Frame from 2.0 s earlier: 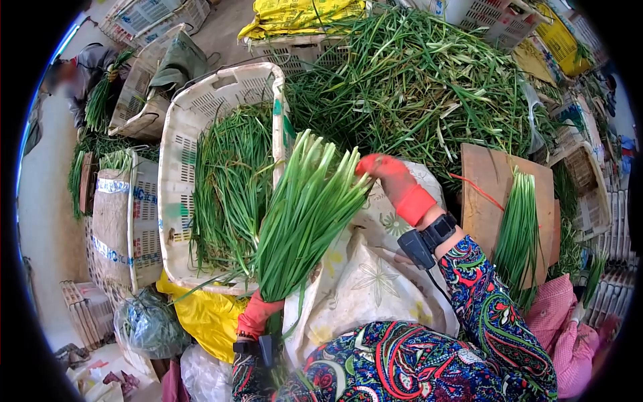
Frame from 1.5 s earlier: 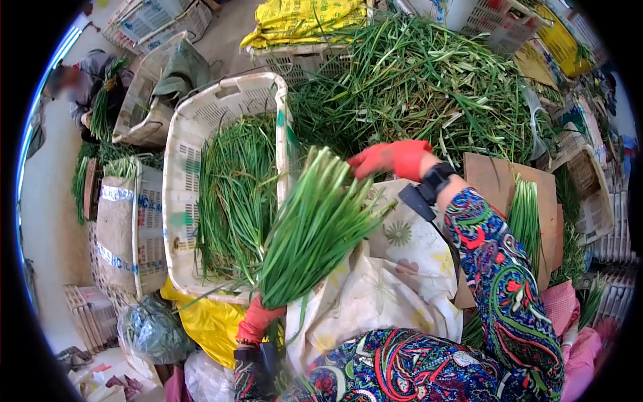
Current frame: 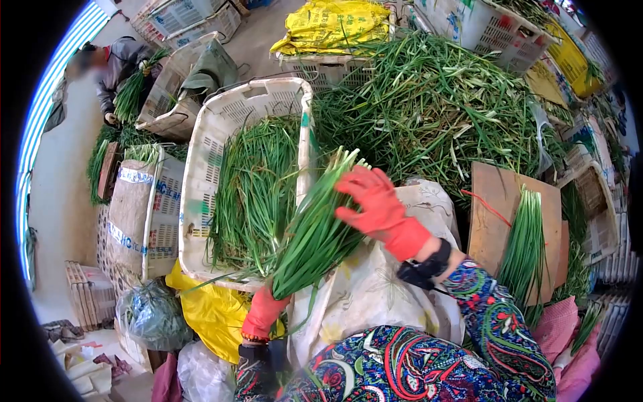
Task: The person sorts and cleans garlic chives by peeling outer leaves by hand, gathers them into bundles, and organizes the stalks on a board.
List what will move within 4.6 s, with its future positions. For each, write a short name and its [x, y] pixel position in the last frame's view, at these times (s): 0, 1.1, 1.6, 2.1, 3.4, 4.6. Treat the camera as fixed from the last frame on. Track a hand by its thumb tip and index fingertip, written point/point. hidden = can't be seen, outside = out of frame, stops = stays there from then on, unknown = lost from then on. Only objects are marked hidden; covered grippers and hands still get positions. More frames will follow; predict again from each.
bunch of garlic chives: [316, 229] [329, 227] [322, 227] [332, 221] [345, 237] [327, 257]
left hand: [292, 295]/[277, 270] [295, 299]/[280, 271] [294, 300]/[282, 277] [300, 302]/[287, 277] [283, 299]/[292, 270] [311, 313]/[318, 295]
right hand: [343, 208]/[341, 187] [447, 38]/[432, 33] [339, 204]/[338, 204] [313, 305]/[315, 307] [377, 202]/[360, 198] [414, 210]/[400, 217]

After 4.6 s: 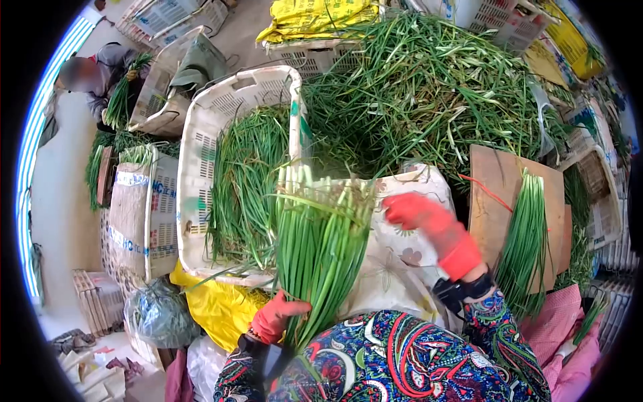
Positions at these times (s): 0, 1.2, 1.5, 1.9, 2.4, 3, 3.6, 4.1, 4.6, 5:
bunch of garlic chives: [320, 251] [307, 266] [307, 270] [319, 265] [313, 252] [302, 251] [307, 254] [306, 253] [315, 255] [320, 254]
left hand: [305, 309]/[312, 289] [290, 303]/[315, 286] [292, 305]/[318, 286] [306, 320]/[323, 299] [310, 322]/[313, 296] [315, 321]/[320, 292] [303, 325]/[308, 304] [308, 323]/[315, 296] [310, 323]/[316, 296] [317, 328]/[313, 302]
right hand: [404, 203]/[391, 209] [332, 252]/[307, 244] [325, 265]/[311, 264] [318, 222]/[312, 217] [365, 157]/[376, 148] [345, 234]/[349, 229] [408, 89]/[407, 80] [341, 238]/[345, 209] [347, 214]/[337, 203] [389, 79]/[389, 77]

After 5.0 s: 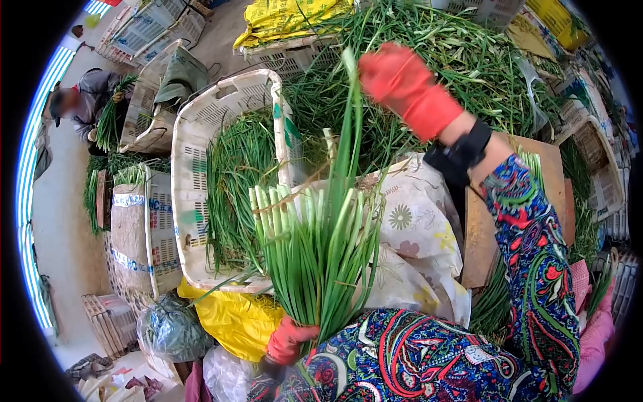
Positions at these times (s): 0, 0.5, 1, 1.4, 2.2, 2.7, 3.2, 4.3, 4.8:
bunch of garlic chives: [314, 256] [315, 254] [309, 256] [295, 261] [313, 258] [320, 254] [309, 258] [297, 278] [288, 272]
left hand: [319, 330]/[313, 305] [319, 327]/[313, 300] [293, 324]/[308, 305] [288, 317]/[305, 292] [298, 327]/[310, 301] [318, 324]/[319, 299] [299, 320]/[312, 294] [279, 307]/[307, 291] [274, 305]/[307, 294]
right hand: [362, 71]/[362, 69] [350, 164]/[334, 160] [438, 39]/[423, 40] [319, 290]/[332, 281] [338, 207]/[324, 200] [350, 202]/[346, 202] [381, 119]/[369, 103] [299, 281]/[290, 278] [290, 302]/[288, 308]

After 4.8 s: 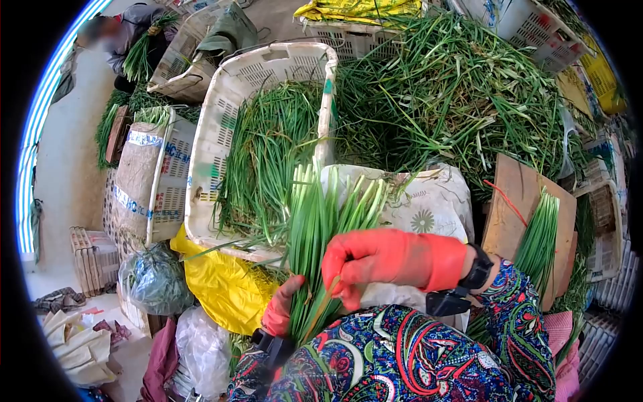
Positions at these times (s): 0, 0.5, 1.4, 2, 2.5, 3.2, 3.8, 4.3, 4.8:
bunch of garlic chives: [316, 246] [337, 233] [344, 241] [337, 240] [339, 242] [338, 239] [334, 243] [342, 239] [346, 238]
left hand: [294, 278]/[329, 274] [331, 298]/[329, 267] [333, 302]/[335, 273] [303, 295]/[325, 273] [332, 306]/[335, 278] [330, 306]/[333, 269] [310, 295]/[328, 269] [307, 295]/[323, 273] [335, 303]/[338, 276]
right hand: [340, 276]/[332, 283] [431, 78]/[416, 54] [377, 189]/[358, 149] [380, 218]/[376, 198] [365, 219]/[366, 214] [374, 228]/[385, 215] [371, 221]/[372, 217] [522, 63]/[503, 66] [380, 186]/[378, 146]

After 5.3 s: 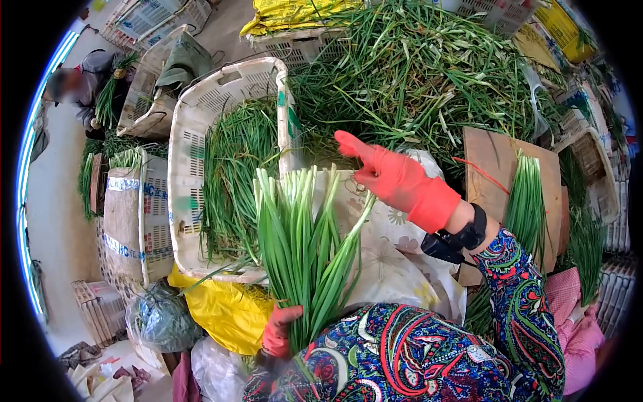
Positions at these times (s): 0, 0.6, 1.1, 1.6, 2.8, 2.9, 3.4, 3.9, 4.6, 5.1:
bunch of garlic chives: [304, 249] [305, 250] [307, 250] [325, 238] [431, 37] [435, 36] [285, 205] [293, 211] [282, 203] [282, 199]
left hand: [297, 309]/[310, 290] [298, 318]/[311, 291] [297, 316]/[310, 288] [323, 305]/[323, 283] [330, 201]/[340, 180] [312, 208]/[319, 178] [284, 254]/[332, 250] [298, 278]/[321, 269] [288, 301]/[304, 287] [281, 284]/[298, 277]
right hand: [359, 175]/[338, 137] [340, 199]/[335, 190] [362, 151]/[336, 161] [327, 161]/[303, 139] unknown

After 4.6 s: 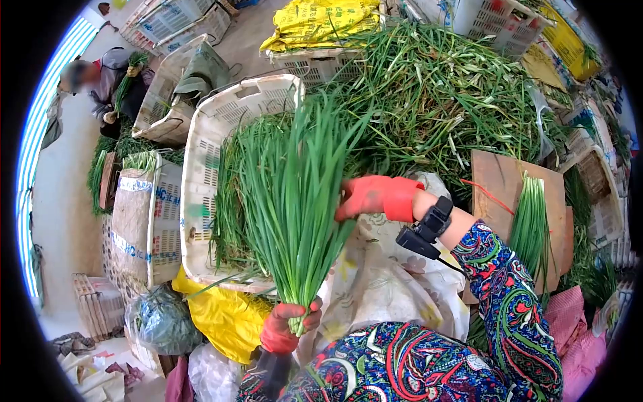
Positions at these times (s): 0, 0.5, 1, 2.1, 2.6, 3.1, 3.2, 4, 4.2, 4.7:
bunch of garlic chives: [297, 216] [297, 213] [294, 213] [291, 215] [293, 213] [290, 209] [285, 206] [295, 209] [296, 209] [279, 197]
left hand: [297, 310]/[313, 298] [292, 293]/[309, 287] [285, 297]/[304, 287] [292, 303]/[309, 285] [301, 305]/[315, 287] [293, 294]/[307, 278] [296, 293]/[308, 275] [303, 294]/[316, 275] [304, 295]/[318, 275] [293, 276]/[305, 261]
right hand: [340, 214]/[337, 202] [366, 179]/[359, 187] [401, 122]/[385, 119] [326, 228]/[318, 219] [324, 251]/[331, 250] [391, 162]/[388, 151] [366, 199]/[361, 175] [325, 246]/[323, 250] [333, 217]/[334, 215] [387, 193]/[381, 181]

